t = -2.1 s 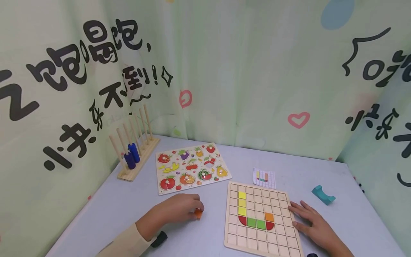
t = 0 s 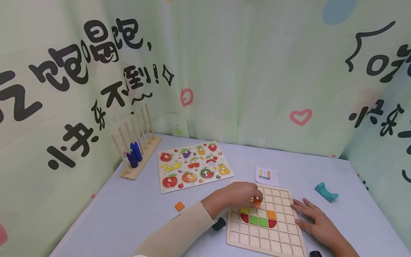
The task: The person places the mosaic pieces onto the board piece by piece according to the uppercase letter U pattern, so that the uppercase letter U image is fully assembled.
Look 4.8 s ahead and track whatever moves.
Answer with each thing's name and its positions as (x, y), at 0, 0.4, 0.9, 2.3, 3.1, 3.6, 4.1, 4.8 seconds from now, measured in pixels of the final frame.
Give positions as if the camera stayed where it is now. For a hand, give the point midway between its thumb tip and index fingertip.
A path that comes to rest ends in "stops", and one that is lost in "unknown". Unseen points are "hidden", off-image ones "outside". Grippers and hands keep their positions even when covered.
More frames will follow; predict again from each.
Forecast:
orange square mosaic tile: (258, 203) (266, 205) (271, 205) stops
left hand: (263, 204) (272, 206) (278, 205) (278, 205) (258, 197) (245, 194) (231, 194) (212, 195)

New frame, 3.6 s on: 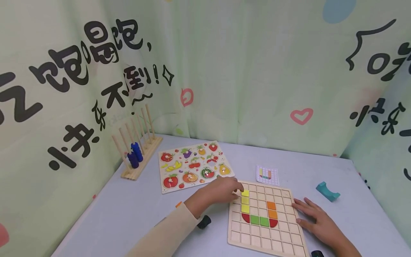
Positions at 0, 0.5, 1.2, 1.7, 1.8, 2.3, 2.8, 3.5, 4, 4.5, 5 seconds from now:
orange square mosaic tile: (179, 205) (179, 205) (179, 205) (179, 205) (179, 205) (179, 205) (181, 206) (183, 203) (190, 198) (193, 191) (205, 185)
left hand: (246, 194) (232, 193) (213, 195) (205, 197) (203, 198) (193, 204) (191, 205) (192, 205) (198, 198) (202, 190) (212, 186)

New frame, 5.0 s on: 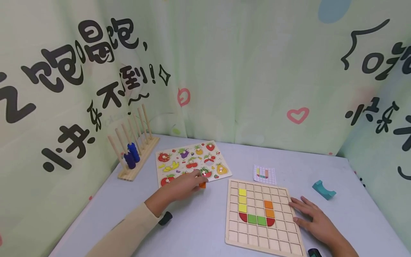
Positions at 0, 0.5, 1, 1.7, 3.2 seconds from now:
orange square mosaic tile: (202, 185) (218, 182) (235, 184) (252, 192) (268, 197)
left hand: (210, 186) (226, 184) (242, 185) (258, 192) (274, 197)

